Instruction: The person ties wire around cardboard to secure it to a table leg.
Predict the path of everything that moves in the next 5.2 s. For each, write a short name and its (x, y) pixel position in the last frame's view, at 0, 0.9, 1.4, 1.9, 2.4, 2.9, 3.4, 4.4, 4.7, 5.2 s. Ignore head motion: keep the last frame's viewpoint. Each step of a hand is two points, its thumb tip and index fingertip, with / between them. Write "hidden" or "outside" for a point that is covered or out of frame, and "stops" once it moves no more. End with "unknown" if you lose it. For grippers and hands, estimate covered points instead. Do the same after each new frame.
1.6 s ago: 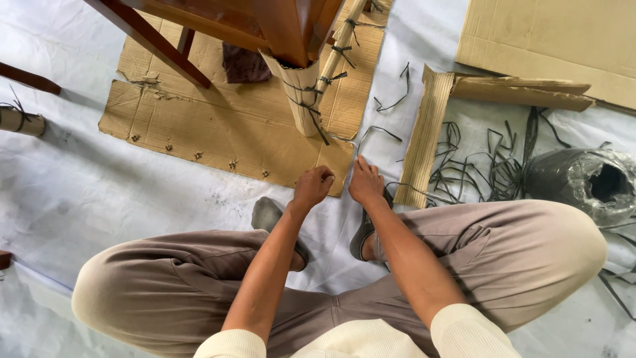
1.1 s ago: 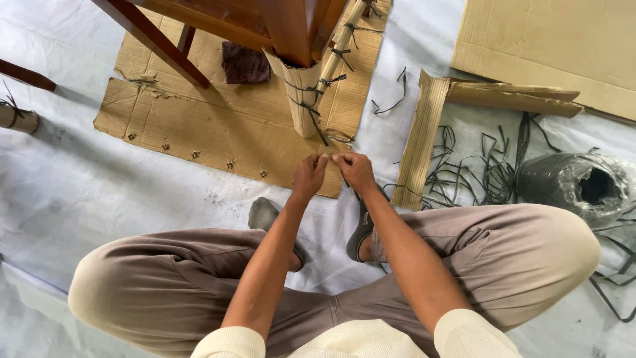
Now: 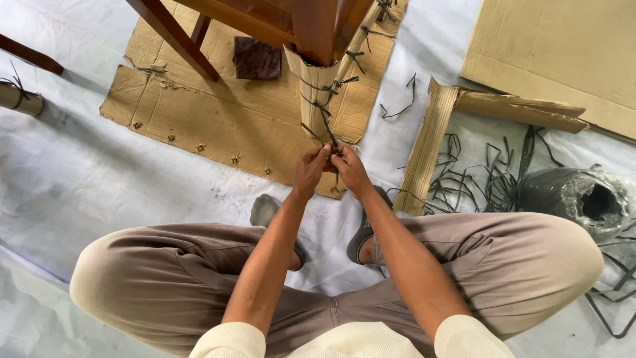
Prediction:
short black tie strip: (327, 148) (358, 130) (339, 94) (331, 99) (328, 117) (323, 135) (328, 88) (323, 110) (318, 134) (320, 136)
left hand: (326, 147)/(334, 149) (322, 117)/(301, 86) (322, 115)/(302, 82) (319, 118)/(301, 88) (315, 120)/(292, 99) (294, 120)/(290, 116) (294, 95)/(289, 70) (303, 129)/(304, 131) (315, 139)/(316, 138) (320, 139)/(324, 142)
right hand: (332, 154)/(328, 152) (363, 132)/(361, 135) (340, 89)/(338, 94) (325, 100)/(325, 106) (334, 123)/(330, 126) (329, 137)/(326, 137) (335, 87)/(330, 86) (343, 123)/(343, 131) (333, 137)/(332, 144) (323, 151)/(321, 153)

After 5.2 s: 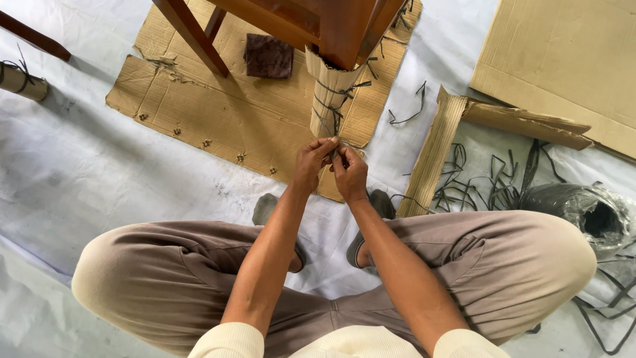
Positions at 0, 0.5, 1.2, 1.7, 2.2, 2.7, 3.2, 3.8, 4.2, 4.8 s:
short black tie strip: (332, 137) (331, 137) (326, 133) (327, 136) (325, 136) (322, 132) (327, 132) (328, 135) (331, 127) (331, 123)
left hand: (332, 140)/(336, 144) (330, 141)/(335, 143) (329, 146)/(328, 145) (327, 141)/(327, 147) (327, 146)/(326, 150) (320, 135)/(321, 135) (323, 136)/(325, 133) (325, 139)/(324, 134) (319, 135)/(314, 136) (315, 134)/(311, 137)
right hand: (334, 152)/(333, 154) (337, 147)/(338, 143) (339, 147)/(330, 132) (333, 144)/(330, 135) (331, 144)/(328, 136) (328, 142)/(330, 138) (333, 135)/(336, 133) (336, 138)/(337, 135) (347, 123)/(354, 123) (350, 120)/(360, 123)

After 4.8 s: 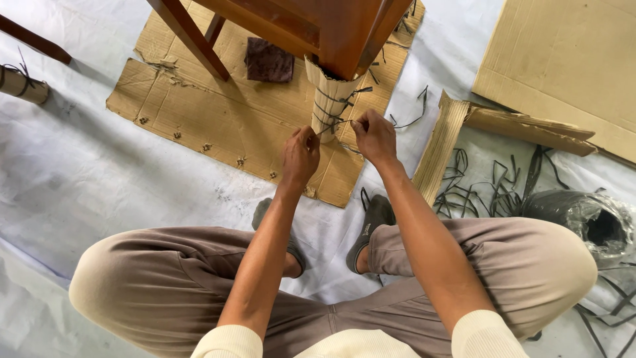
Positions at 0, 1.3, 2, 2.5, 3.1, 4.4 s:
left hand: (318, 135)/(313, 139) (323, 141)/(331, 132) (318, 134)/(325, 127) (324, 143)/(332, 134) (330, 137)/(330, 133) (327, 130)/(325, 131)
right hand: (353, 121)/(363, 125) (340, 127)/(345, 129) (343, 122)/(351, 123) (337, 132)/(335, 130) (339, 135)/(336, 127) (336, 130)/(334, 133)

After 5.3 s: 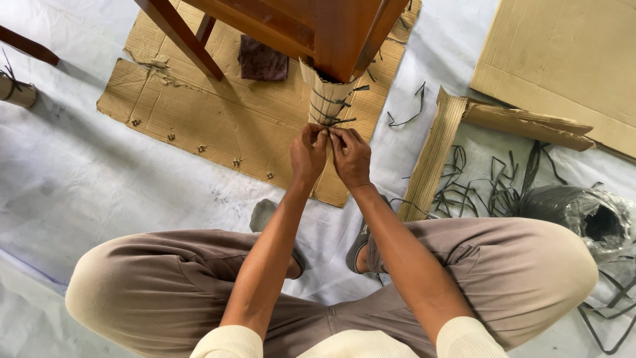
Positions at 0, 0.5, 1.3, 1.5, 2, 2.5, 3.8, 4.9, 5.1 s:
left hand: (324, 129)/(322, 129) (329, 128)/(323, 126) (325, 132)/(325, 126) (325, 132)/(325, 128) (321, 130)/(320, 125) (318, 128)/(317, 123) (330, 129)/(322, 130) (375, 181)/(366, 181) (383, 189)/(375, 189)
right hand: (332, 134)/(332, 129) (334, 133)/(333, 128) (332, 131)/(333, 129) (333, 131)/(334, 131) (336, 135)/(339, 133) (340, 137)/(346, 140) (339, 150)/(344, 153) (428, 178)/(426, 179) (422, 197)/(422, 192)

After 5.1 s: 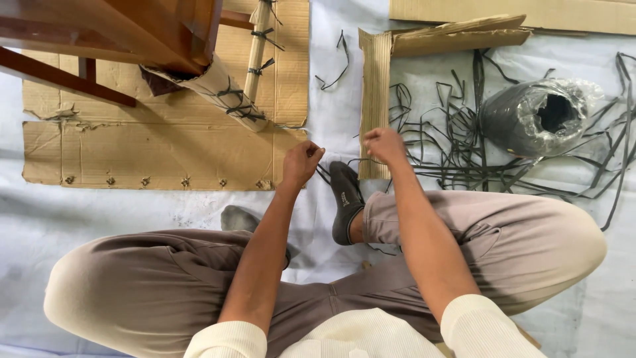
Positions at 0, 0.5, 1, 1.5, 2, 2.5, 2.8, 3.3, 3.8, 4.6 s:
long black tie strip: (362, 159) (337, 151) (317, 150) (345, 190) (341, 189) (306, 123) (296, 148) (293, 152) (303, 132) (294, 144)
left hand: (323, 149)/(317, 151) (329, 147)/(326, 140) (310, 140)/(308, 141) (312, 144)/(311, 145) (309, 143)/(308, 145) (293, 124)/(308, 127) (284, 124)/(292, 123) (279, 121)/(285, 120) (300, 130)/(304, 124) (289, 130)/(293, 130)
right hand: (365, 142)/(365, 137) (344, 156)/(348, 157) (324, 150)/(327, 152) (390, 127)/(392, 127) (396, 128)/(401, 123) (309, 136)/(306, 131) (306, 155)/(302, 153) (309, 159)/(307, 156) (304, 134)/(299, 128) (298, 149)/(295, 149)

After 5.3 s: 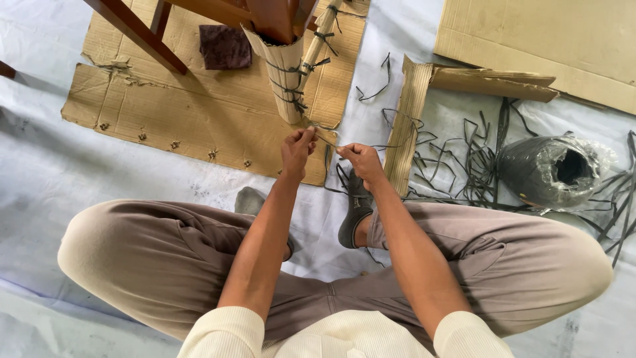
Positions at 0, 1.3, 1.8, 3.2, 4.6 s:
long black tie strip: (327, 142) (329, 105) (330, 92) (321, 87) (315, 105)
left hand: (311, 128)/(316, 132) (217, 87)/(210, 77) (231, 120)/(243, 117) (310, 96)/(302, 108) (278, 122)/(279, 126)
right hand: (339, 148)/(339, 155) (338, 106)/(344, 109) (339, 89)/(343, 88) (319, 91)/(318, 89) (323, 107)/(322, 113)

